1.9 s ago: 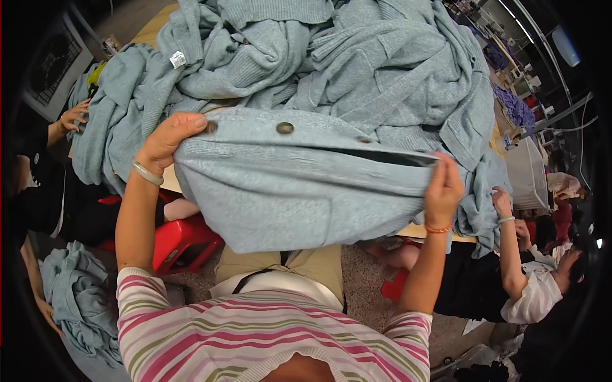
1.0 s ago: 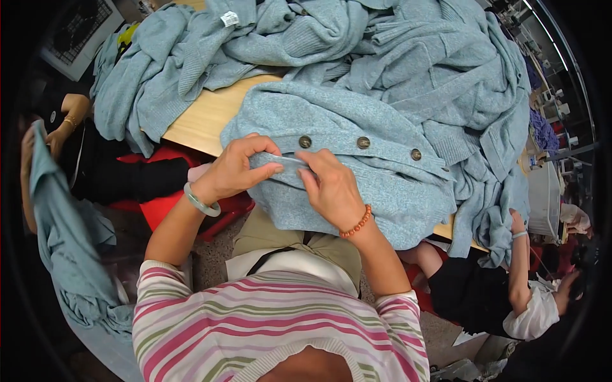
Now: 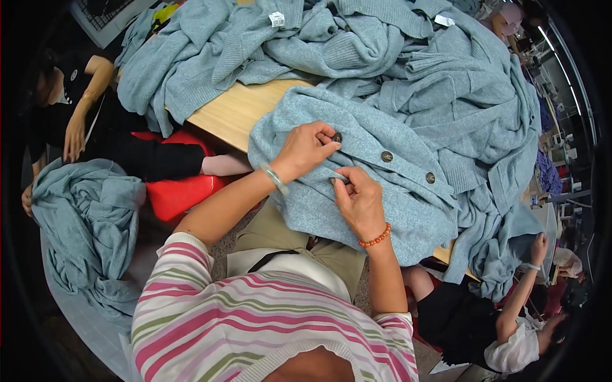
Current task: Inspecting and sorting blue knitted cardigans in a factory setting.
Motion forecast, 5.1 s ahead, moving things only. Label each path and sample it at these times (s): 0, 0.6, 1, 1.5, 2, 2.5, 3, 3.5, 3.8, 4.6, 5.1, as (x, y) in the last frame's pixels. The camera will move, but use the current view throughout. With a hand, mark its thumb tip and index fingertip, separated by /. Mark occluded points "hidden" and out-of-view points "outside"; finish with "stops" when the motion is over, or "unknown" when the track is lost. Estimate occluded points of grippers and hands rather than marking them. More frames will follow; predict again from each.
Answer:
blue knitted cardigan: (356, 170) (376, 177) (373, 175) (374, 172) (365, 171) (374, 178) (381, 178) (384, 182) (383, 180) (382, 179) (387, 180)
left hand: (337, 146)/(330, 136) (322, 159)/(320, 161) (312, 173)/(314, 165) (316, 169)/(321, 165) (309, 164)/(311, 158) (337, 203)/(349, 200) (364, 170)/(363, 164) (359, 179)/(357, 179) (352, 194)/(361, 186) (352, 188)/(353, 186) (395, 211)/(407, 207)
right hand: (337, 180)/(338, 173) (324, 181)/(333, 156) (324, 181)/(329, 164) (337, 183)/(333, 166) (341, 191)/(348, 185) (359, 217)/(362, 207) (356, 206)/(360, 196) (359, 197)/(370, 184) (357, 201)/(368, 184) (360, 207)/(364, 202) (394, 228)/(396, 221)

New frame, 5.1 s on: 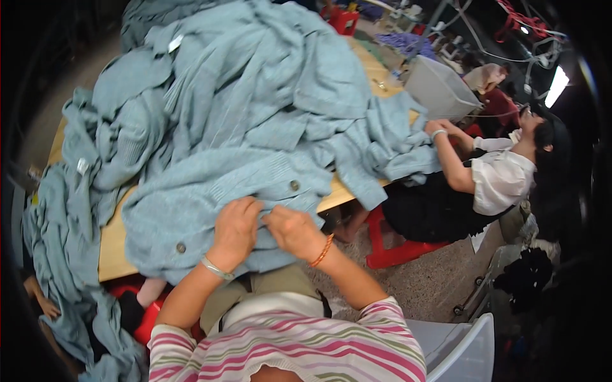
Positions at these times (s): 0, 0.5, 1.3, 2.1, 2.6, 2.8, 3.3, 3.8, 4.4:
left hand: (255, 217)/(260, 205) (238, 197)/(239, 187) (250, 208)/(251, 206) (248, 220)/(249, 216) (244, 216)/(245, 207) (275, 209)/(279, 197) (291, 197)/(285, 193) (293, 215)/(290, 209) (281, 213)/(283, 209)
right hand: (272, 226)/(268, 220) (258, 219)/(258, 213) (259, 219)/(260, 202) (271, 221)/(261, 213) (289, 221)/(295, 215) (307, 220)/(311, 216) (304, 212)/(302, 205) (303, 213)/(302, 195) (302, 215)/(295, 203)

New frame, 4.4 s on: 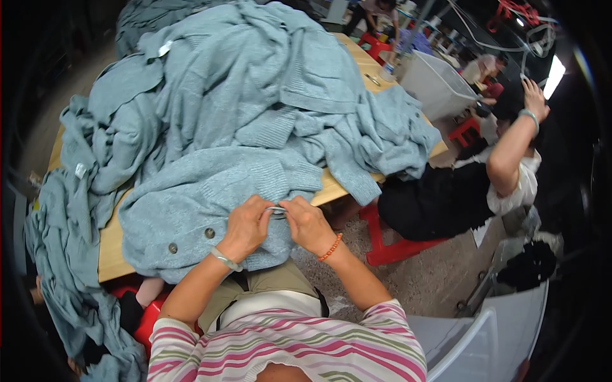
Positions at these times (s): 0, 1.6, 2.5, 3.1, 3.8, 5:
blue knitted cardigan: (215, 208) (205, 219) (529, 366) hidden hidden hidden
blue knitted cardigan: (212, 91) (212, 91) (212, 91) (212, 91) (195, 143) (178, 248)
left hand: (268, 212)/(269, 208) (155, 250)/(148, 234) (256, 244)/(263, 231) (221, 261)/(217, 247) (171, 243)/(166, 226) (63, 214)/(56, 201)
right hand: (289, 213)/(281, 201) (268, 230)/(267, 187) unknown

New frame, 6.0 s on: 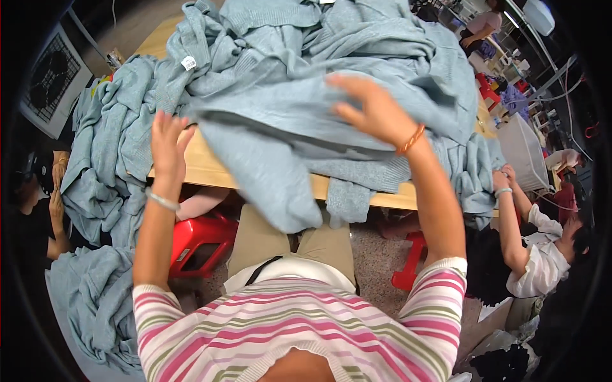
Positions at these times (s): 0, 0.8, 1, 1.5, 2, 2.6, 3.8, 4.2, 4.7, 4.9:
blue knitted cardigan: (292, 134) (321, 141) (327, 155) (324, 143) (327, 140) (318, 135) (304, 167) (305, 162) (318, 170) (316, 169)
left hand: (173, 119)/(170, 111) (245, 133)/(246, 135) (238, 133)/(235, 135) (276, 90)/(288, 77) (272, 92)/(275, 84) (180, 80)/(187, 77) (244, 165)/(244, 166) (253, 190)/(254, 180) (279, 145)/(277, 137) (275, 143)/(273, 139)
right hand: (336, 110)/(330, 82) (398, 170)/(394, 158) (414, 172)/(412, 167) (393, 152)/(397, 144) (393, 139)/(394, 138) (463, 143)/(462, 142) (260, 169)/(254, 156) (267, 187)/(266, 179) (272, 185)/(274, 178) (277, 183)/(280, 174)

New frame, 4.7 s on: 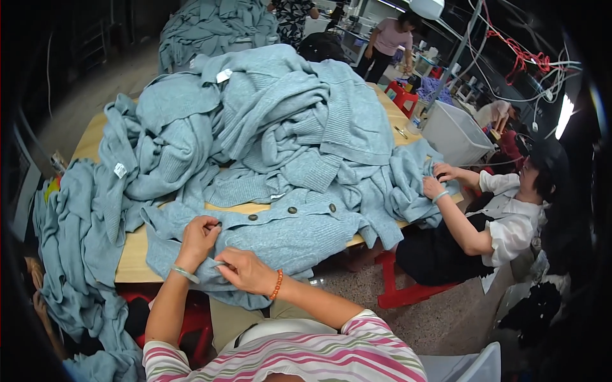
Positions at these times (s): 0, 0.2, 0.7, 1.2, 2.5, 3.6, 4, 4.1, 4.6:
left hand: (218, 228)/(214, 221) (215, 227)/(212, 223) (212, 241)/(213, 242) (217, 243)/(218, 244) (215, 255)/(218, 250) (244, 262)/(244, 253) (241, 262)/(244, 248) (238, 243)/(241, 222) (250, 228)/(247, 226)
right hand: (221, 267)/(221, 260) (225, 264)/(225, 256) (223, 257)/(216, 235) (226, 257)/(222, 238) (232, 254)/(224, 245) (253, 258)/(251, 251) (253, 250)/(250, 243) (255, 242)/(252, 236) (254, 239)/(255, 234)

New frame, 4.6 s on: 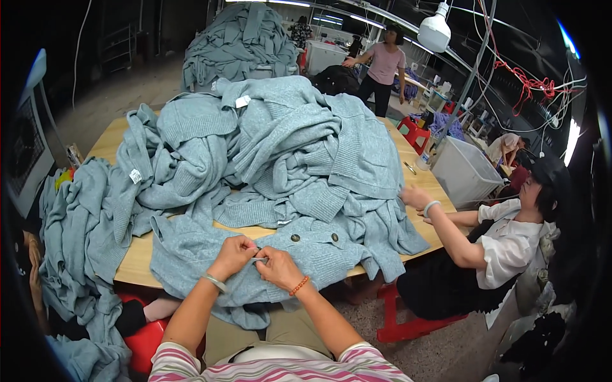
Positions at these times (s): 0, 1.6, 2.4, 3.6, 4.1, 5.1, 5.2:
blue knitted cardigan: (260, 260) (255, 260) (254, 260) (253, 260) (240, 260) (246, 260) (248, 259)
left hand: (255, 250)/(253, 248) (242, 256)/(245, 255) stops

